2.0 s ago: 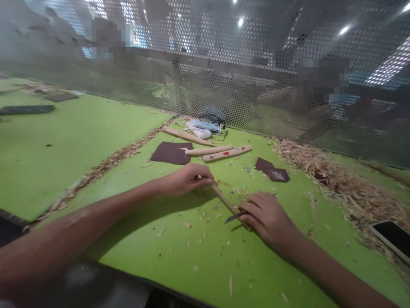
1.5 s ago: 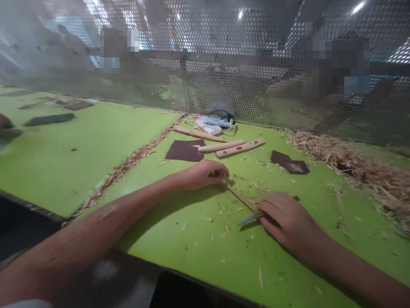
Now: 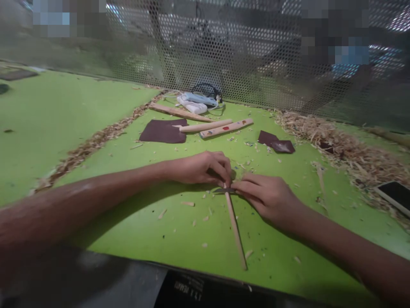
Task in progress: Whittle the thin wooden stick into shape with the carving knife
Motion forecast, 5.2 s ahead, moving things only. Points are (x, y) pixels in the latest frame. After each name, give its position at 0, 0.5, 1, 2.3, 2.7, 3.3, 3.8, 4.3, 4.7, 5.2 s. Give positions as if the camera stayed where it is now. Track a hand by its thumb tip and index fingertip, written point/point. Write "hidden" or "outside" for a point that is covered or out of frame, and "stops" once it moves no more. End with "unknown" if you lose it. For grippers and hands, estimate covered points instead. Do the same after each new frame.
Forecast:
thin wooden stick: (236, 227) (229, 227) (229, 223) (229, 197) (228, 194) (233, 194) (234, 193) (237, 194) (236, 196) (238, 199)
carving knife: (242, 191) (238, 188) (239, 184) (251, 203) (251, 201) (242, 194) (251, 210) (253, 215) (252, 208) hidden
left hand: (226, 186)/(230, 191) (224, 186)/(229, 190) (218, 189)/(226, 188) (227, 166)/(233, 153) (227, 167)/(230, 158) (225, 171)/(228, 166) (226, 171)/(230, 160) (231, 167)/(235, 159) (229, 165)/(236, 161) (231, 180)/(238, 164)
right hand: (239, 189)/(230, 189) (237, 188)/(229, 188) (241, 185)/(233, 186) (239, 197)/(230, 194) (238, 194)/(230, 192) (239, 196)/(228, 188) (235, 210)/(225, 197) (238, 210)/(229, 201) (237, 210)/(228, 203) (236, 209)/(230, 205)

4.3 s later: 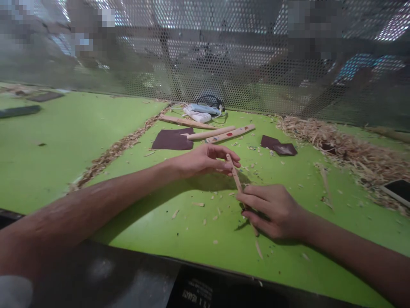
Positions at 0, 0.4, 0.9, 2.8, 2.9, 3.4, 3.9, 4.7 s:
carving knife: (258, 212) (257, 206) hidden hidden hidden hidden hidden (254, 200)
left hand: (235, 169)/(239, 162) (234, 167)/(240, 163) (236, 180)/(242, 167) (234, 189)/(232, 184) (234, 188)/(232, 184) (234, 188)/(232, 183) (234, 181)/(235, 172) (226, 171)/(229, 164)

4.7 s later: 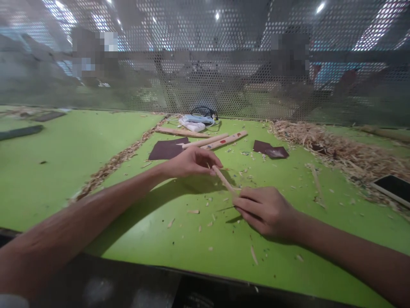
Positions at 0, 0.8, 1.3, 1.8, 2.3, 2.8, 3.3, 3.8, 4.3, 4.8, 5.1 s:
thin wooden stick: (234, 192) (237, 197) (236, 199) (236, 200) (238, 201) (236, 202) (234, 199) (237, 197) (238, 188) (239, 198) (234, 189)
carving knife: (247, 204) (246, 211) (246, 212) (253, 209) (250, 211) (247, 220) (247, 210) (248, 209) (258, 217) (265, 230) (265, 182)
left hand: (218, 177)/(221, 170) (225, 184)/(230, 181) (222, 186)/(225, 181) (221, 187)/(224, 182) (223, 183)/(225, 180) (223, 182)/(222, 177) (222, 183)/(225, 181) (221, 173)/(223, 168) (227, 171)/(226, 166) (237, 177)/(242, 178) (241, 173)/(251, 176)
right hand: (239, 208)/(233, 206) (241, 212)/(235, 211) (240, 215)/(235, 214) (241, 217)/(236, 216) (241, 218)/(234, 217) (239, 229)/(231, 227) (240, 214)/(234, 214) (242, 208)/(236, 209) (244, 201)/(239, 204) (246, 202)/(233, 192) (256, 172)/(245, 173)

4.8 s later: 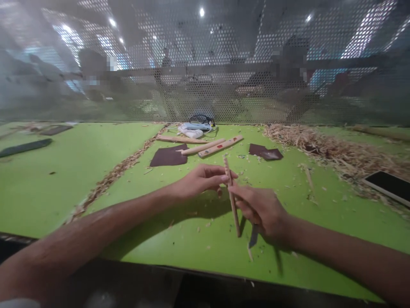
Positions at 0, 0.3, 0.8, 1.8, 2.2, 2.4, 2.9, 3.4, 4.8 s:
thin wooden stick: (233, 197) (228, 188) (247, 177) (250, 182) (248, 183) stops
carving knife: (256, 225) (257, 182) (264, 162) (264, 163) (262, 165) (262, 165) (262, 164) (269, 156) (262, 164)
left hand: (231, 177)/(236, 179) (233, 174)/(243, 176) (257, 166)/(259, 166) (256, 172)/(264, 171) (254, 171)/(260, 176) (253, 171)/(259, 176) (251, 172)/(256, 177) (253, 176)/(262, 175) (254, 173)/(255, 177)
right hand: (239, 201)/(227, 192) (249, 173)/(239, 174) (256, 154)/(251, 151) (262, 151)/(255, 150) (261, 154)/(255, 156) (260, 153)/(255, 156) (260, 154)/(254, 156) (269, 148)/(262, 152) (262, 155)/(256, 157)

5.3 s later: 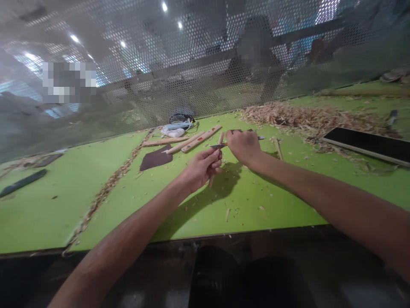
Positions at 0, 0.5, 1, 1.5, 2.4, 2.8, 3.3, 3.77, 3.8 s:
carving knife: (235, 143) (247, 137) (235, 144) (235, 143) (235, 145) (236, 143) (252, 128) (233, 146) (233, 146)
right hand: (233, 135)/(232, 139) (241, 129)/(239, 134) (231, 137)/(231, 140) (232, 135)/(233, 139) (230, 137)/(230, 141) (232, 135)/(231, 139) (247, 125)/(245, 128) (231, 140)/(229, 142) (231, 139)/(229, 142)

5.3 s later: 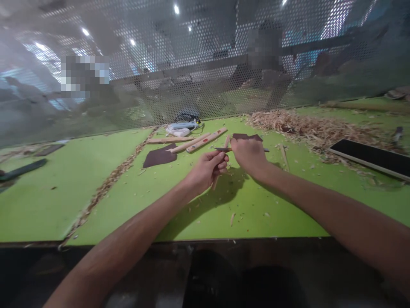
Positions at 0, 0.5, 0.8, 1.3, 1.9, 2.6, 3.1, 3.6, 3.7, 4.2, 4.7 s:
carving knife: (240, 150) (242, 147) (244, 145) (256, 137) (239, 150) (256, 137) (237, 151) (238, 150) (238, 149) (242, 145) (258, 131)
left hand: (226, 153)/(229, 156) (232, 153)/(232, 156) (232, 154)/(232, 156) (230, 152)/(233, 151) (230, 153)/(228, 162) (238, 157)/(239, 157) (229, 153)/(229, 157) (228, 154)/(229, 159) (228, 154)/(229, 160) (231, 155)/(232, 154) (236, 158)/(237, 156)
right hand: (239, 144)/(235, 147) (239, 141)/(235, 143) (240, 137)/(238, 141) (249, 132)/(245, 136) (238, 143)/(233, 145) (253, 128)/(248, 135) (235, 145)/(232, 149) (237, 142)/(234, 144) (236, 142)/(233, 144) (239, 137)/(237, 141) (258, 125)/(250, 131)

